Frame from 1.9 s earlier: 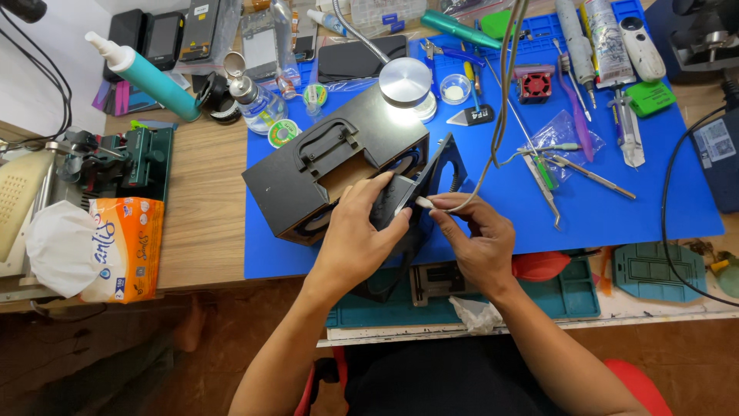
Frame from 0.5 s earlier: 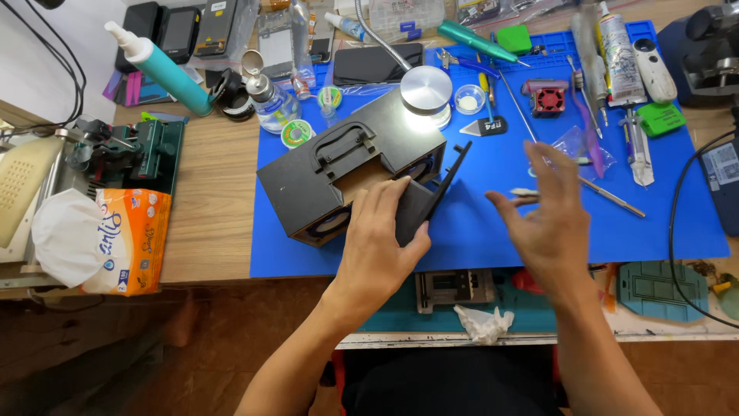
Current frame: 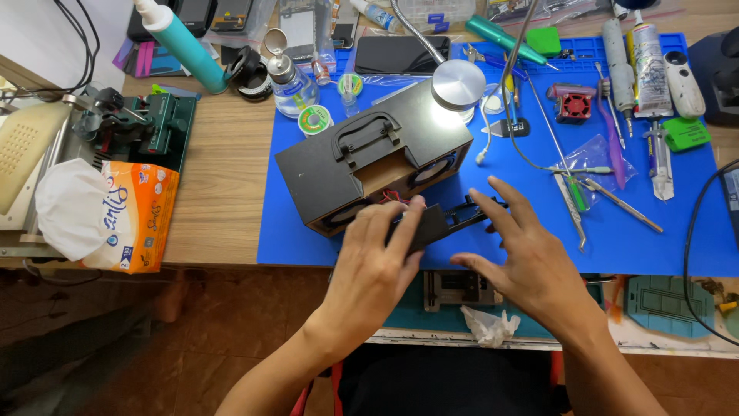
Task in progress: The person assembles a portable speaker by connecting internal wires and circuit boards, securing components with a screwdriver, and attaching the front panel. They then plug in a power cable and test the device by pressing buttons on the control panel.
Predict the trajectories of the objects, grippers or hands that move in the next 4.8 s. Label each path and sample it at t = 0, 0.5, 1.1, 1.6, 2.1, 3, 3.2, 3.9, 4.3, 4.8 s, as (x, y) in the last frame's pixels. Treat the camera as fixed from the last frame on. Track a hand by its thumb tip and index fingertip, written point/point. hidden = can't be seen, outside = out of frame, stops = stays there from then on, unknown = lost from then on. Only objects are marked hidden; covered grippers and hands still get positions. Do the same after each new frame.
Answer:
black speaker front panel with circuit boards: (436, 226) (417, 234) (424, 180) (458, 213) (449, 246) (444, 248) (446, 249) (453, 244) (456, 242) (433, 240)
left hand: (419, 257)/(421, 207) (386, 274)/(374, 265) (336, 206)/(342, 163) (381, 236)/(384, 220) (381, 242)/(385, 238) (393, 240)/(393, 233) (386, 232)/(386, 222) (389, 243)/(394, 229) (401, 244)/(407, 237) (392, 231)/(396, 227)
right hand: (459, 268)/(474, 198) (471, 226)/(478, 173) (445, 253)/(434, 165) (450, 242)/(453, 196) (449, 267)/(430, 233) (404, 286)/(414, 234) (410, 284)/(417, 235) (471, 260)/(435, 225) (445, 263)/(440, 217) (456, 301)/(453, 320)

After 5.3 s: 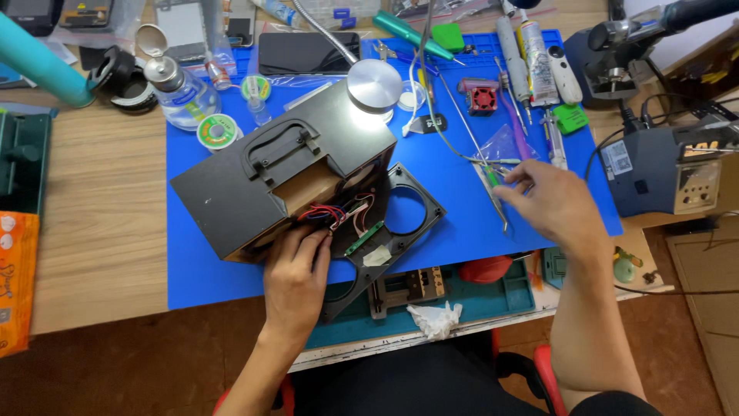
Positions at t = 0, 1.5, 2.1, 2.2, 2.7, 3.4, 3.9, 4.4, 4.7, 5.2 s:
black speaker cabinet with handle: (284, 169) (291, 169) (232, 160) (231, 163) (239, 162) (228, 160) (232, 171) (245, 188) (244, 152) (216, 185)
black speaker front panel with circuit boards: (369, 239) (369, 239) (369, 239) (369, 239) (369, 239) (369, 239) (328, 214) (340, 232) stops
long green-handled screwdriver: (473, 139) (473, 139) (473, 139) (473, 139) (473, 139) (473, 139) (473, 139) (473, 139) (471, 132) (442, 146)
left hand: (327, 246)/(327, 236) (284, 266)/(155, 194) (223, 240)/(109, 196) (217, 252)/(93, 202) (213, 258)/(94, 207) (211, 253)/(117, 202) (226, 275)/(115, 214) (266, 288)/(138, 240) (243, 258)/(143, 209) (287, 297)/(234, 294)
right hand: (496, 198)/(508, 194) (381, 175)/(391, 168) (333, 145)/(310, 122) (340, 164)/(335, 125) (519, 138)/(513, 125) (423, 174)/(419, 168) (401, 192)/(402, 190) (422, 211)/(413, 209) (488, 164)/(499, 164) unknown

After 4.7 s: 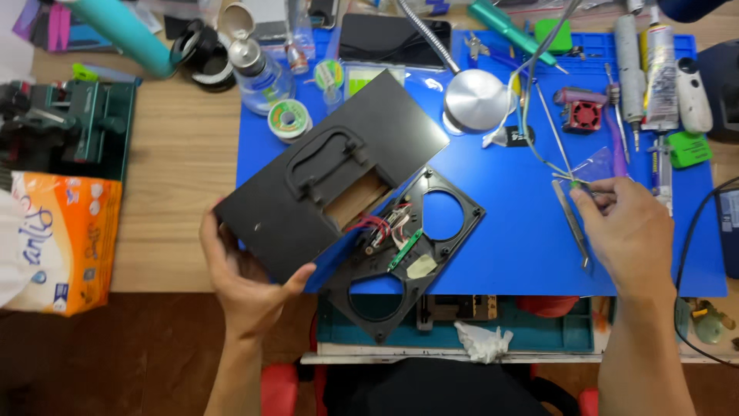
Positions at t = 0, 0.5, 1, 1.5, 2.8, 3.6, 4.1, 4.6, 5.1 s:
black speaker cabinet with handle: (331, 176) (303, 220) stops
long green-handled screwdriver: (566, 156) (539, 179) (490, 222) (387, 203) (352, 201) (346, 186) (335, 192) (341, 173) (364, 195)
left hand: (310, 273)/(221, 208) (349, 321)/(299, 312) (414, 303)/(371, 252) (412, 304)/(361, 250) (365, 248)/(362, 258) (364, 248)/(361, 254) (363, 249)/(363, 254) (362, 251)/(360, 245) (372, 225)/(352, 225)

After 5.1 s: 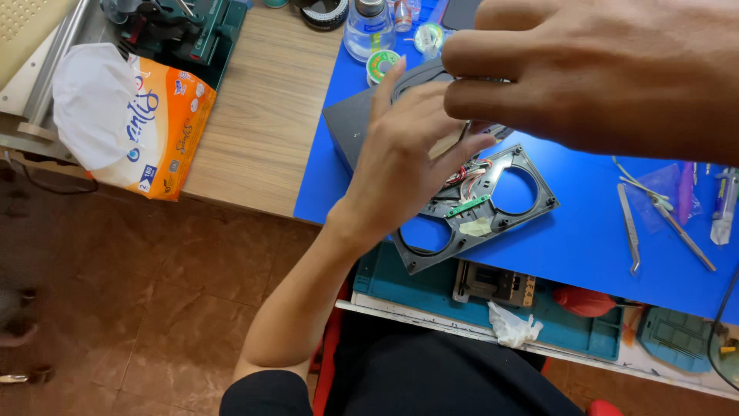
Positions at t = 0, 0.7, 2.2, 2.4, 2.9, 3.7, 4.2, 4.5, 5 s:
long green-handled screwdriver: (466, 129) (459, 99) (637, 73) (654, 81) (672, 89) (616, 94) (553, 84) (563, 70) (572, 67)
left hand: (487, 144)/(468, 140) (460, 133)/(465, 137) (531, 153)/(570, 116) (564, 147)/(580, 132) (552, 149)/(563, 138) (563, 137)/(566, 131) (550, 118)/(556, 116) (544, 123)/(551, 121) (543, 124)/(549, 123)
right hand: (524, 105)/(490, 114) (502, 127)/(450, 84) (678, 81)/(607, 66) (615, 91)/(618, 82) (629, 64)/(637, 79) (565, 76)/(594, 76) (595, 46)/(571, 42) (541, 68)/(541, 57) (540, 61)/(547, 55)

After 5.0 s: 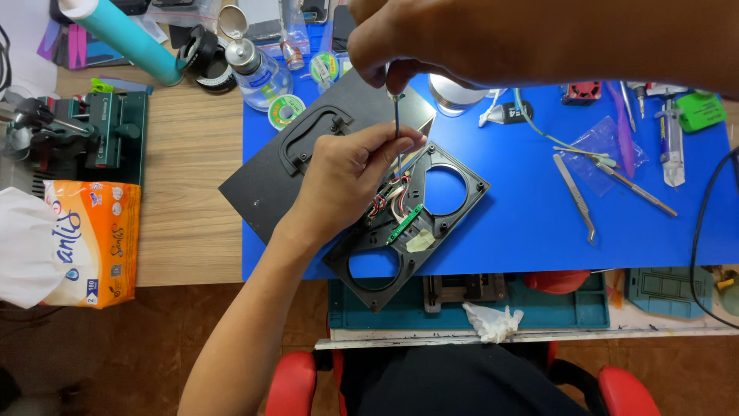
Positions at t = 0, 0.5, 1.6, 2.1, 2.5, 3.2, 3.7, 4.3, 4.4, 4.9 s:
black speaker front panel with circuit boards: (406, 225) (406, 225) (406, 225) (406, 225) (406, 225) (409, 230) (433, 238) (445, 224) stops
long green-handled screwdriver: (396, 106) (384, 116) (377, 109) (397, 107) (498, 121) (632, 140) (621, 144) stops
left hand: (410, 153)/(420, 147) (406, 149)/(414, 132) (398, 141)/(411, 137) (407, 144)/(419, 138) (364, 242)/(372, 208) (375, 315)/(378, 302) (376, 324)/(372, 311) (377, 255)/(373, 236) (388, 239)/(384, 227) (397, 232)/(388, 230)
right hand: (389, 92)/(389, 87) (373, 89)/(377, 92) (386, 82)/(396, 86) (389, 82)/(383, 79) unknown

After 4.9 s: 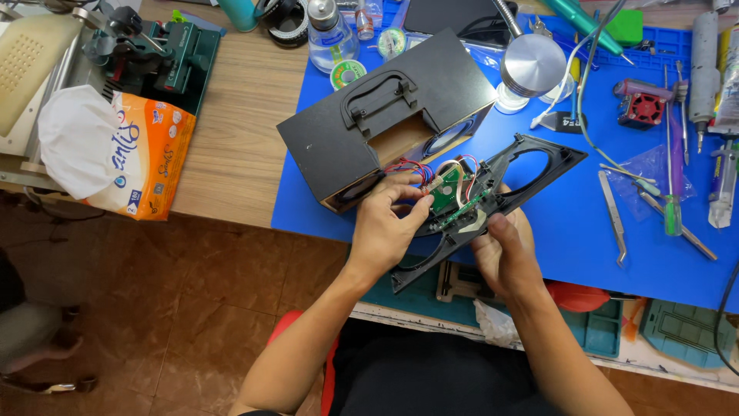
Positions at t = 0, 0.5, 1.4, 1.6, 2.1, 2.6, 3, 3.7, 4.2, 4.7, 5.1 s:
black speaker front panel with circuit boards: (479, 211) (476, 209) (437, 172) (438, 170) (451, 183) (450, 184) (442, 169) (437, 172) (439, 170) (444, 176) (456, 184)
white charging cable: (566, 79) (566, 79) (566, 79) (566, 79) (566, 79) (566, 79) (581, 130) (573, 163) (574, 174) (594, 189) (582, 192)
left hand: (434, 203)/(424, 201) (437, 211)/(426, 205) (378, 212)/(435, 209) (380, 217)/(433, 212) (399, 229)/(443, 210) (407, 232)/(447, 205) (372, 215)/(431, 198) (365, 220)/(433, 202) (367, 220)/(431, 202) (379, 231)/(433, 202) (402, 252)/(438, 209)
right hand: (492, 218)/(478, 174) (499, 211)/(483, 172) (460, 218)/(468, 182) (446, 226)/(461, 184) (489, 222)/(490, 203) (581, 166)/(567, 146) (546, 179)/(539, 167) (484, 224)/(483, 211) (492, 229)/(489, 224) stops

